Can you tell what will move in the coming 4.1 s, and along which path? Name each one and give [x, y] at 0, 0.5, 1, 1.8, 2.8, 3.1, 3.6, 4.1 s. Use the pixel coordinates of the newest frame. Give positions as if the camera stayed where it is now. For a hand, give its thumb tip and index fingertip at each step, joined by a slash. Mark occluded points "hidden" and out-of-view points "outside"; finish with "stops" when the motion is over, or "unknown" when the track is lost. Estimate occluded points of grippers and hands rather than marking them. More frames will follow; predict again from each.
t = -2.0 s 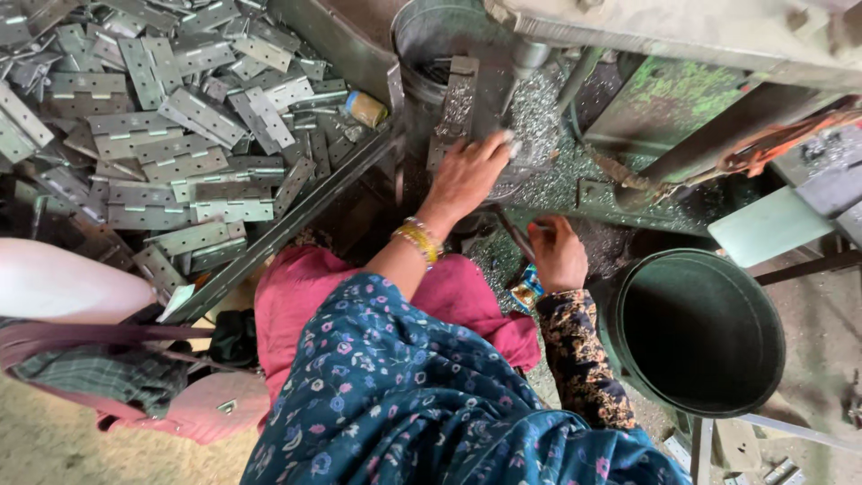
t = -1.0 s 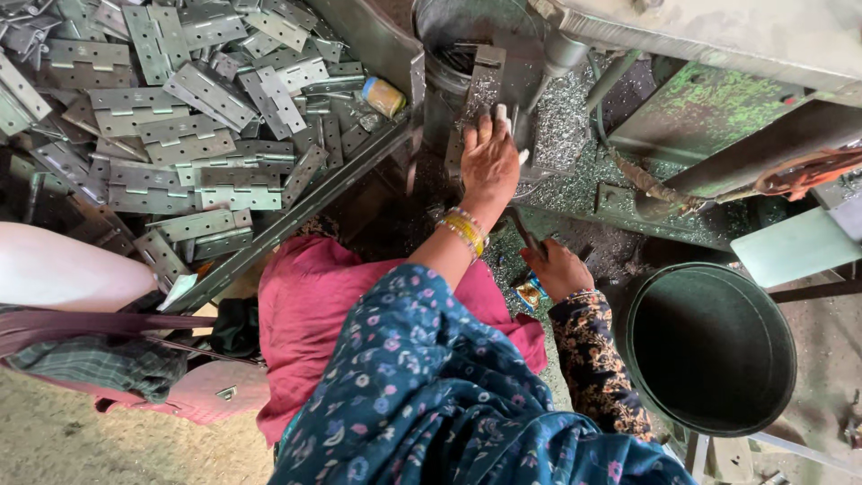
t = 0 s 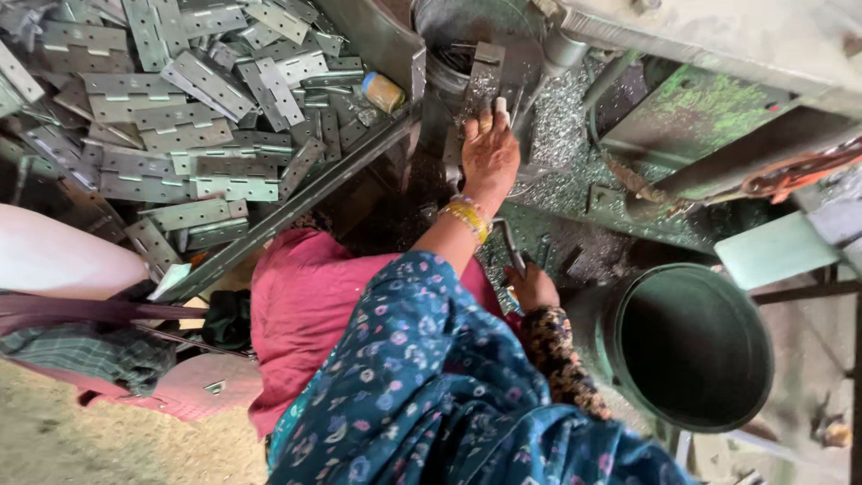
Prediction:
metal lever handle: [513, 251] [515, 253] [521, 244] [547, 249] [547, 249] [514, 221] [517, 235] [516, 239]
steel butt hinge: [510, 110] [506, 98] [497, 87] hidden hidden hidden hidden hidden
steel butt hinge: hidden hidden hidden [454, 163] [480, 227] [483, 178] [501, 129] [508, 113]
left hand: [507, 138]/[503, 128] [511, 131]/[506, 117] [494, 123]/[493, 112] [440, 171]/[436, 157] [479, 223]/[476, 214] [475, 171]/[475, 157] [509, 165]/[491, 148] [501, 149]/[496, 136]
right hand: [513, 262]/[525, 269] [511, 269]/[517, 273] [512, 271]/[529, 276] [485, 214]/[504, 177] [493, 236]/[491, 212] [512, 226]/[531, 187] [515, 257]/[530, 243] [506, 266]/[525, 271]

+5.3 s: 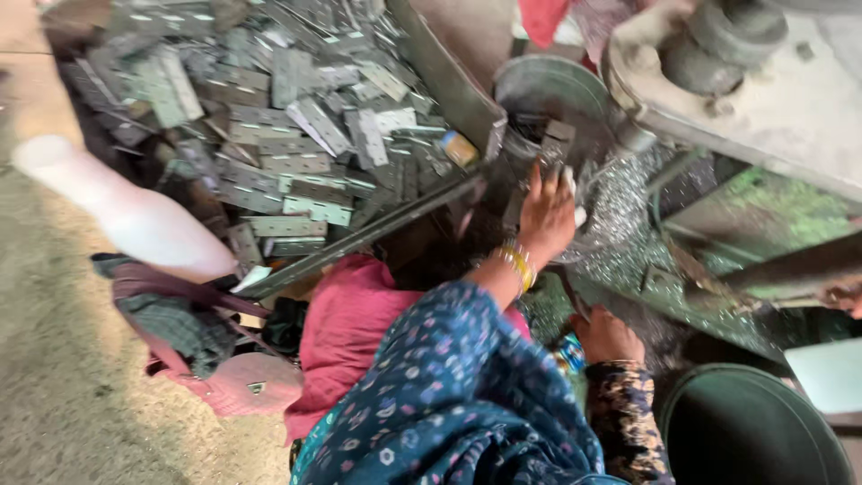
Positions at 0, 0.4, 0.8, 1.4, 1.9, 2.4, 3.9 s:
metal lever handle: [576, 302] [576, 301] [566, 299] [563, 309] [558, 318] [560, 316] [604, 342]
steel butt hinge: [571, 178] [604, 184] [562, 205] [567, 198] [575, 180] [573, 165] hidden
left hand: [575, 210]/[565, 180] [599, 208]/[598, 199] [563, 240]/[551, 205] [564, 223]/[556, 202] [567, 200]/[562, 183] [570, 192]/[564, 184] [411, 161]/[407, 159]
right hand: [570, 320]/[590, 321] [568, 312]/[587, 311] [558, 314]/[583, 319] [549, 329]/[565, 338] [554, 328]/[571, 332] [553, 329]/[570, 337] [540, 285]/[561, 273]

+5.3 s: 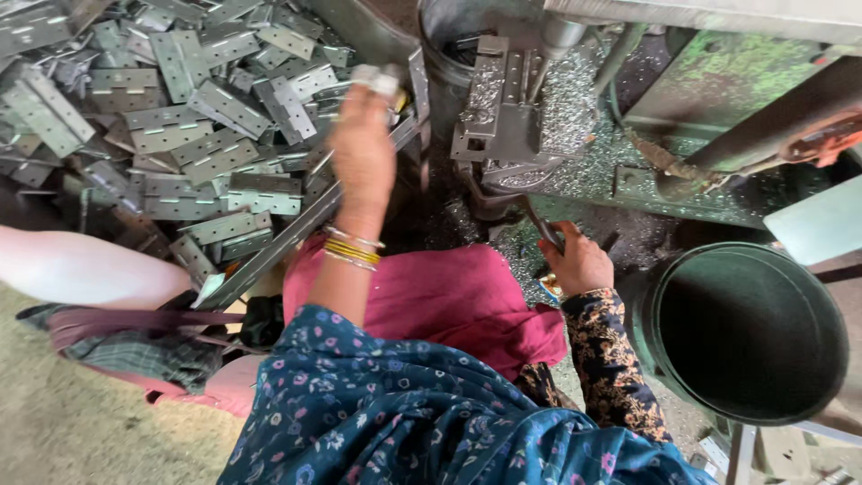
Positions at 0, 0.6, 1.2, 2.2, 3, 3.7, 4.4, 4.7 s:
metal lever handle: [543, 226] [547, 227] [540, 244] [550, 226] [541, 225] [551, 226] [551, 227] [542, 243]
steel butt hinge: [374, 84] [518, 114] [521, 100] [515, 91] [511, 136] [523, 103] [519, 74] [515, 71]
left hand: [382, 117]/[376, 98] [530, 149]/[511, 127] [519, 131]/[512, 108] [527, 123]/[514, 102] [519, 170]/[503, 152] [523, 130]/[516, 116] [524, 112]/[516, 105] [528, 98]/[521, 90]
right hand: [540, 241]/[556, 227] [538, 252]/[555, 253] [537, 256]/[553, 264] [547, 245]/[568, 250] [532, 241]/[555, 239] [543, 253]/[561, 261] [547, 259]/[547, 253] [537, 268]/[540, 263]

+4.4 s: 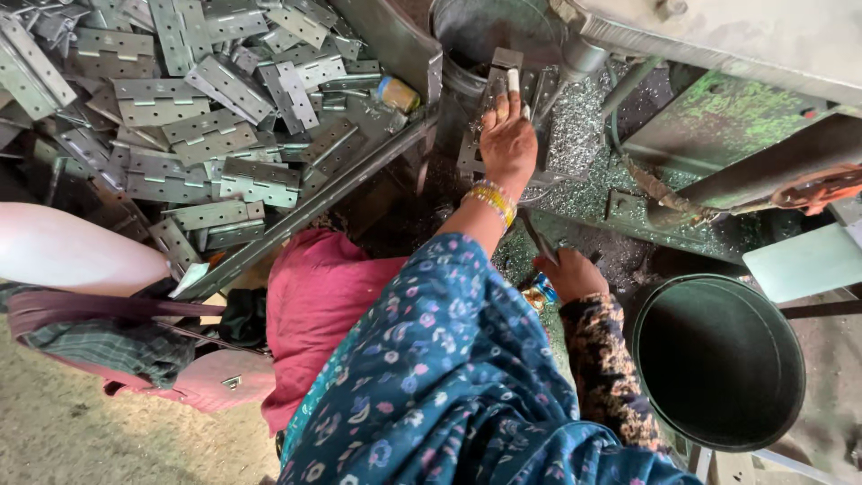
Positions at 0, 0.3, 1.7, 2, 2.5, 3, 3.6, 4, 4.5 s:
metal lever handle: [540, 242] [530, 257] [527, 257] [538, 241] [528, 259] [530, 257] [532, 248] [532, 248] [526, 254]
steel butt hinge: hidden hidden [526, 122] [529, 111] [530, 99] [531, 81] [530, 87] stops
left hand: [526, 127]/[518, 119] [532, 114]/[526, 105] [525, 156]/[513, 138] [526, 147]/[516, 124] [522, 133]/[517, 116] [524, 124]/[520, 109] [526, 121]/[525, 101] stops

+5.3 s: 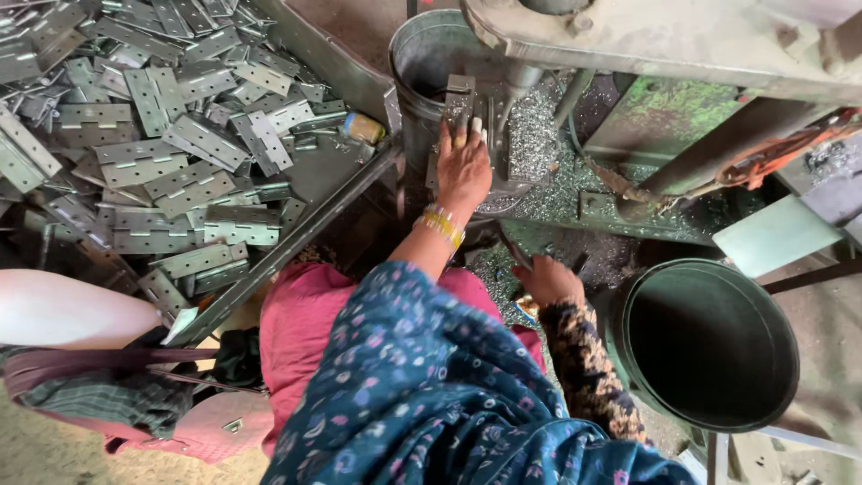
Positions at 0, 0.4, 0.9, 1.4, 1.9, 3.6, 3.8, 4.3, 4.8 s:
metal lever handle: [515, 251] [512, 245] [516, 249] [522, 251] [517, 267] [532, 221] stops
steel butt hinge: [488, 119] [513, 128] [486, 148] [492, 133] [488, 117] hidden hidden hidden hidden
steel butt hinge: hidden hidden hidden hidden hidden [299, 156] [296, 159] [281, 156] [338, 183]
left hand: [491, 155]/[482, 135] [511, 151]/[514, 136] [493, 175]/[479, 167] [490, 160]/[483, 152] [491, 147]/[485, 141] [295, 161]/[297, 155] [289, 163]/[291, 159] [273, 161]/[265, 147] [334, 190]/[331, 181]

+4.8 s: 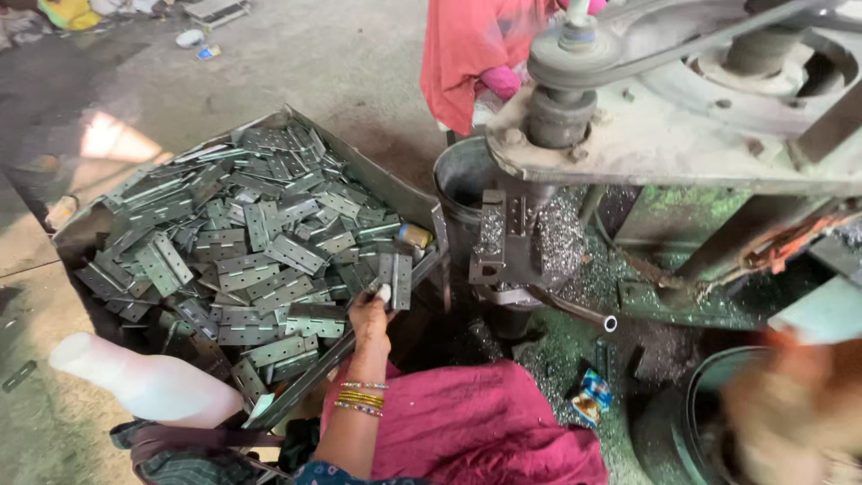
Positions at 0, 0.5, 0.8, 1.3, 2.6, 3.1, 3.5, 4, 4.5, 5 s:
metal lever handle: [574, 309] [544, 298] [544, 309] [555, 326] [559, 352] [558, 358] [559, 361] [558, 329] [562, 335] [551, 329]
steel butt hinge: [392, 282] [506, 253] [508, 261] [516, 234] [511, 218] [514, 216] [514, 206] [520, 269] [517, 266] [514, 247]
left hand: [388, 287]/[386, 280] [508, 275]/[504, 250] [521, 285]/[508, 275] [529, 268]/[509, 242] [520, 249]/[514, 238] [520, 250]/[516, 236] [520, 233]/[515, 228] [525, 280]/[530, 266] [530, 279]/[513, 258] [527, 272]/[508, 253]

